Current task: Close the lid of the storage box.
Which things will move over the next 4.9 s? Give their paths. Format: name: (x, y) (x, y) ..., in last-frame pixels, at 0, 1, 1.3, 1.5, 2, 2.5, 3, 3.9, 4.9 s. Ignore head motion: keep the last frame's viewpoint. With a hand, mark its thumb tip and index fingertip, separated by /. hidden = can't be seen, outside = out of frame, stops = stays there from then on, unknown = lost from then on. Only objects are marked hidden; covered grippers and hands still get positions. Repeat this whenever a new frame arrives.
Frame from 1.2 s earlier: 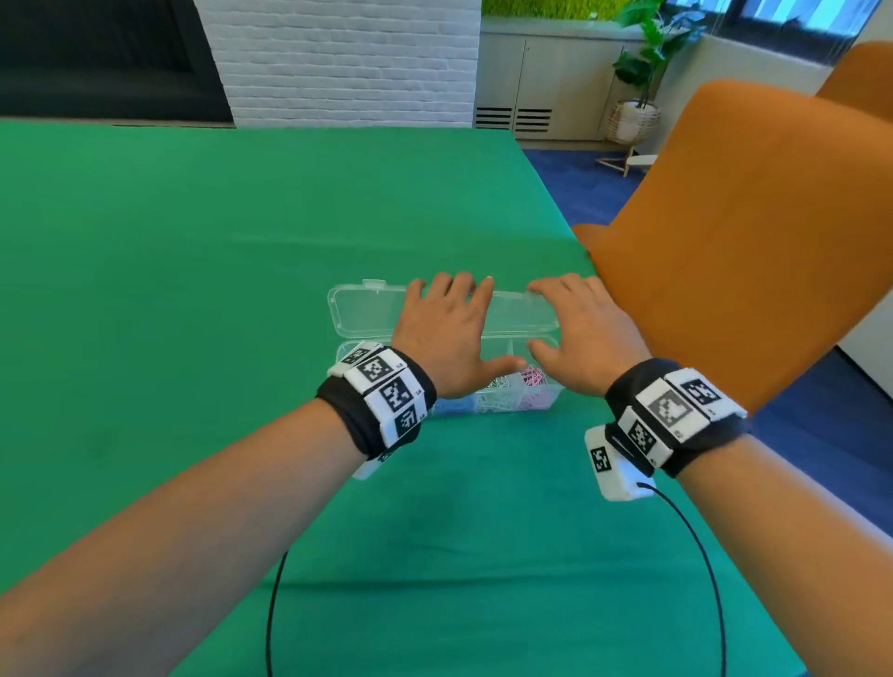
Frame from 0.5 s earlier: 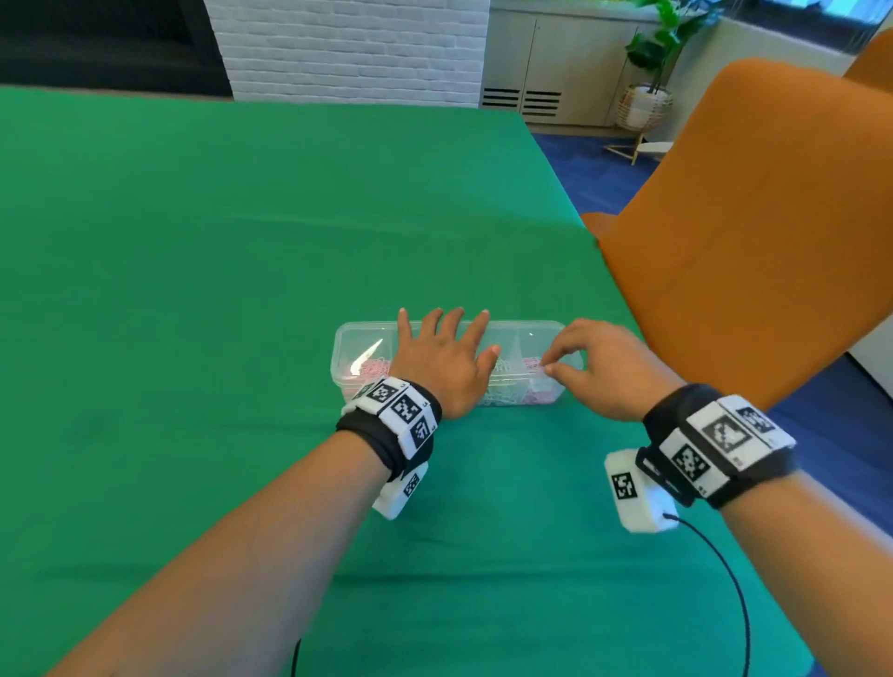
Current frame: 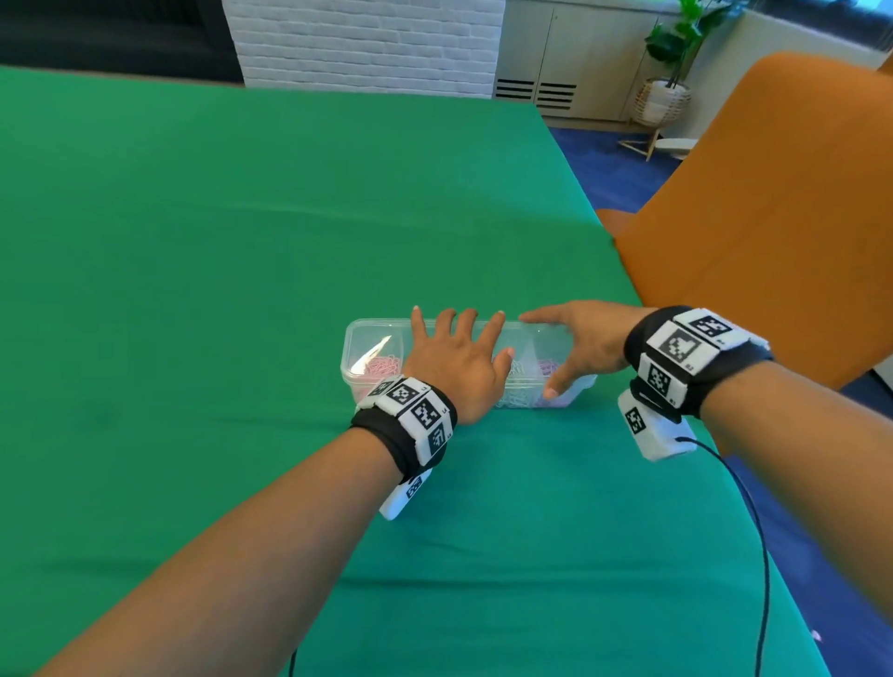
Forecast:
left hand: (510, 346)/(497, 309) (510, 348)/(499, 311) (507, 349)/(497, 312) (508, 350)/(498, 312) (535, 359)/(494, 318) (552, 369)/(498, 318) (461, 336)/(452, 304) (479, 372)/(463, 312) (400, 328)/(398, 325)
right hand: (546, 400)/(524, 316) (542, 408)/(520, 314) (537, 407)/(520, 317) (534, 407)/(520, 313) (548, 391)/(545, 404) (550, 397)/(550, 411) (513, 354)/(507, 321) (536, 405)/(515, 311) (384, 408)/(406, 314)

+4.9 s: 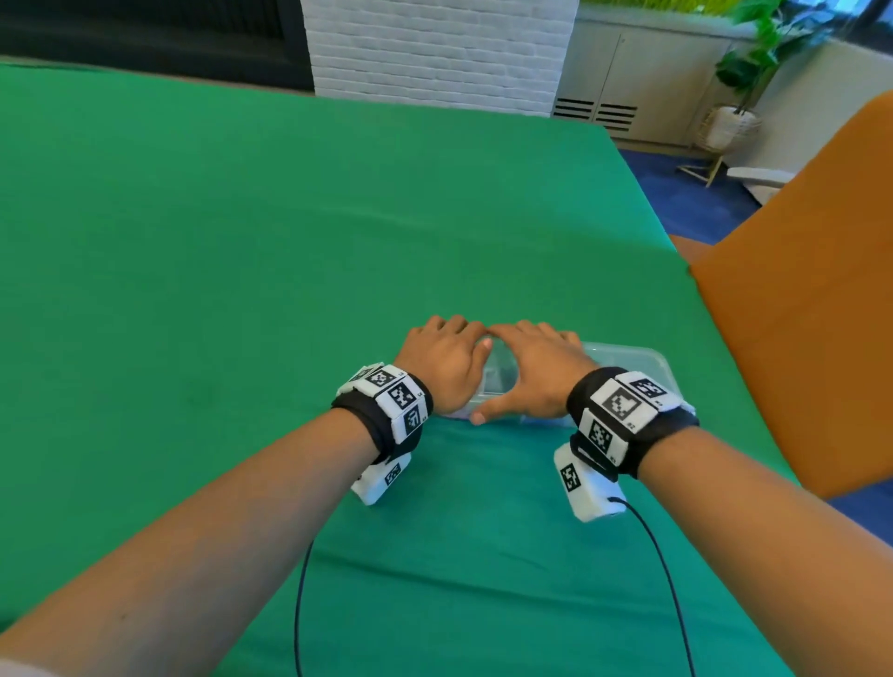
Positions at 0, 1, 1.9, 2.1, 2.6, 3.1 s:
clear plastic storage box with hinged lid: (550, 381) (557, 383) (555, 377) (555, 378) (552, 372) (543, 364)
left hand: (487, 340)/(479, 336) (482, 341)/(476, 339) (482, 337)/(477, 335) (481, 337)/(477, 337) (483, 323)/(469, 312) (452, 329)/(420, 326)
right hand: (469, 416)/(490, 326) (473, 407)/(492, 356) (476, 409)/(466, 413) (475, 415)/(468, 416) (505, 412)/(523, 443) (638, 373)/(651, 369)

